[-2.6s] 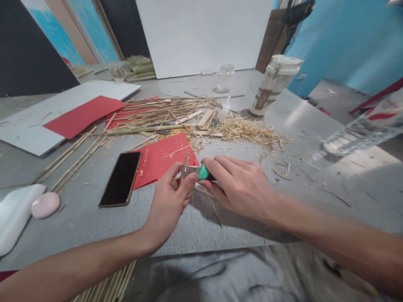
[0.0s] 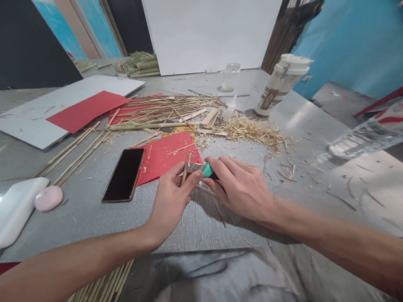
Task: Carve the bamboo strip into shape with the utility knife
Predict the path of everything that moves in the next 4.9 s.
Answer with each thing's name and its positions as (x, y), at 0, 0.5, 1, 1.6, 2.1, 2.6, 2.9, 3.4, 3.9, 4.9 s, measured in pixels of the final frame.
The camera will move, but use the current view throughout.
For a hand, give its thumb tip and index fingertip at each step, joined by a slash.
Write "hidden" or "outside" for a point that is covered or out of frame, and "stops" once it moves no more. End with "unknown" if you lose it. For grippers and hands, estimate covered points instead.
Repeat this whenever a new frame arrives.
flat pointed bamboo strip: (185, 173) (186, 175) (188, 178) (186, 178) (188, 178) (193, 182) (193, 175) (188, 173) (189, 172) (189, 166)
green and black utility knife: (208, 170) (225, 149) (219, 152) (218, 154) (217, 154) (213, 164) (211, 169) (210, 170) (211, 169) (209, 165)
left hand: (206, 169)/(194, 181) (185, 153)/(193, 186) (189, 158)/(201, 169) (184, 152)/(193, 173) (187, 159)/(195, 173) (196, 162)/(196, 167) (202, 176)/(196, 163) (208, 171)/(192, 164) (207, 171)/(192, 160) (203, 164)/(190, 158)
right hand: (203, 178)/(207, 168) (217, 153)/(220, 157) (212, 155)/(224, 165) (210, 157)/(223, 167) (210, 158)/(217, 167) (208, 172)/(207, 166) (207, 176)/(205, 168) (206, 178)/(205, 169) (207, 177)/(206, 169) (203, 174)/(206, 167)

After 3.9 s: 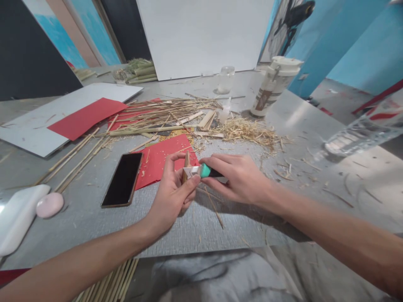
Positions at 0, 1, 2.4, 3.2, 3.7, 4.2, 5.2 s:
flat pointed bamboo strip: (185, 174) (184, 169) (185, 170) (187, 174) (189, 179) (193, 189) (191, 189)
green and black utility knife: (207, 171) (204, 167) (205, 170) (209, 167) (211, 170) (213, 172) (222, 166)
left hand: (202, 173)/(188, 163) (198, 166)/(186, 161) (201, 171)/(186, 162) (203, 184)/(192, 163) (191, 162)/(192, 167) (200, 176)/(196, 173) (195, 172)/(193, 170)
right hand: (202, 179)/(202, 171) (198, 176)/(202, 169) (200, 177)/(205, 169) (207, 170)/(208, 160) (206, 180)/(205, 165) (210, 178)/(207, 166) (217, 173)/(213, 166)

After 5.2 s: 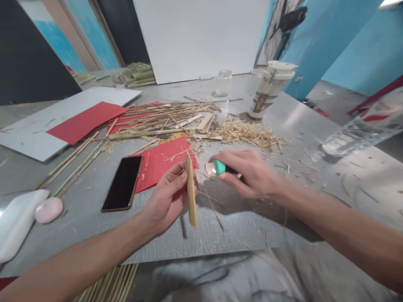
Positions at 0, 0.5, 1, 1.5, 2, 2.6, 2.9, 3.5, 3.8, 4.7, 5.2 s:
flat pointed bamboo strip: (191, 191) (190, 187) (191, 190) (202, 207) (194, 188) (192, 195) (192, 193) (192, 192) (193, 191) (195, 199) (195, 194)
green and black utility knife: (221, 168) (211, 184) (216, 176) (242, 128) (222, 172) (222, 177) (220, 174) stops
left hand: (194, 174)/(192, 172) (191, 169)/(189, 170) (193, 171)/(192, 170) (202, 187)/(198, 186) (190, 170)/(191, 171) (182, 165)/(196, 175) (183, 165)/(194, 172) (181, 163)/(195, 174) (182, 163)/(191, 173) (192, 174)/(183, 180) (197, 173)/(195, 180)
right hand: (216, 175)/(212, 169) (208, 197)/(207, 186) (213, 184)/(211, 177) (237, 127)/(237, 142) (194, 194)/(214, 189) (194, 204)/(204, 192) (195, 200)/(207, 189) (193, 201)/(205, 189) (192, 199)/(206, 191) (194, 195)/(209, 192) (211, 182)/(212, 181)

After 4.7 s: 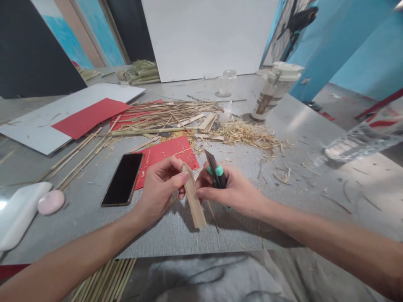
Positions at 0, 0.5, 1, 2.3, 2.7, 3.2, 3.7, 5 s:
flat pointed bamboo strip: (193, 198) (193, 193) (193, 190) (197, 190) (199, 191) (199, 193) (199, 194) (202, 197)
green and black utility knife: (218, 172) (220, 174) (220, 176) (223, 181) (224, 180) (226, 183) (222, 184) (221, 186)
left hand: (192, 173)/(182, 179) (197, 173)/(194, 180) (194, 175)/(192, 179) (196, 182)/(199, 183) (199, 182)/(201, 183) (202, 184)/(203, 186) (204, 186)/(203, 187) (207, 190)/(205, 188)
right hand: (193, 194)/(208, 193) (211, 182)/(212, 181) (206, 185)/(215, 177) (210, 185)/(221, 184) (210, 185)/(222, 183) (213, 189)/(224, 186) (208, 192)/(216, 185) (209, 193)/(215, 188)

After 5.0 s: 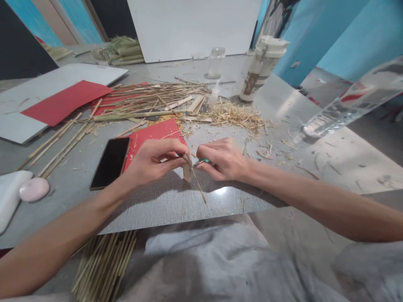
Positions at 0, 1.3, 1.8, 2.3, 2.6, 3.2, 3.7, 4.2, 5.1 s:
flat pointed bamboo strip: (187, 169) (188, 168) (183, 167) (181, 141) (183, 147) (189, 147) (187, 150) (187, 145) (187, 138)
green and black utility knife: (206, 161) (204, 157) (210, 141) (206, 133) (208, 132) (216, 132) (219, 128) (199, 151) (200, 154)
left hand: (191, 162)/(190, 162) (189, 154)/(182, 155) (177, 144)/(169, 151) (170, 140)/(172, 135) (172, 150)/(175, 141) (178, 149)/(179, 150) (181, 154)/(175, 162) (183, 151)/(176, 163) (183, 145)/(177, 159)
right hand: (194, 166)/(202, 164) (192, 166)/(204, 162) (191, 149)/(204, 156) (190, 150)/(202, 145) (194, 150)/(205, 145) (201, 150)/(212, 146) (208, 131)/(215, 134) (197, 152)/(204, 159) (201, 155)/(202, 161)

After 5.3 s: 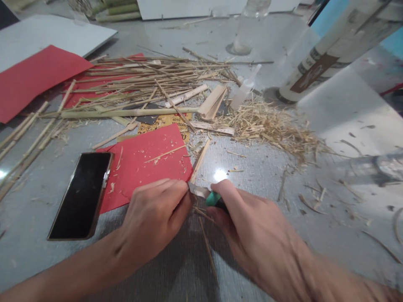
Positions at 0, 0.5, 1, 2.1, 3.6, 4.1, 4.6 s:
flat pointed bamboo strip: (195, 171) (194, 175) (195, 177) (192, 184) (190, 189) (193, 179) (190, 176)
green and black utility knife: (213, 199) (213, 196) (224, 181) (217, 184) (245, 151) (209, 198) (224, 172)
left hand: (186, 189)/(177, 213) (183, 187)/(173, 213) (185, 188)/(169, 216) (184, 194)/(173, 221) (168, 206)/(149, 241) (171, 194)/(153, 231) (174, 188)/(149, 226)
right hand: (216, 208)/(215, 214) (215, 203)/(220, 212) (217, 189)/(228, 195) (212, 190)/(222, 197) (236, 157)/(241, 162) (208, 207)/(206, 202) (218, 179)/(225, 182)

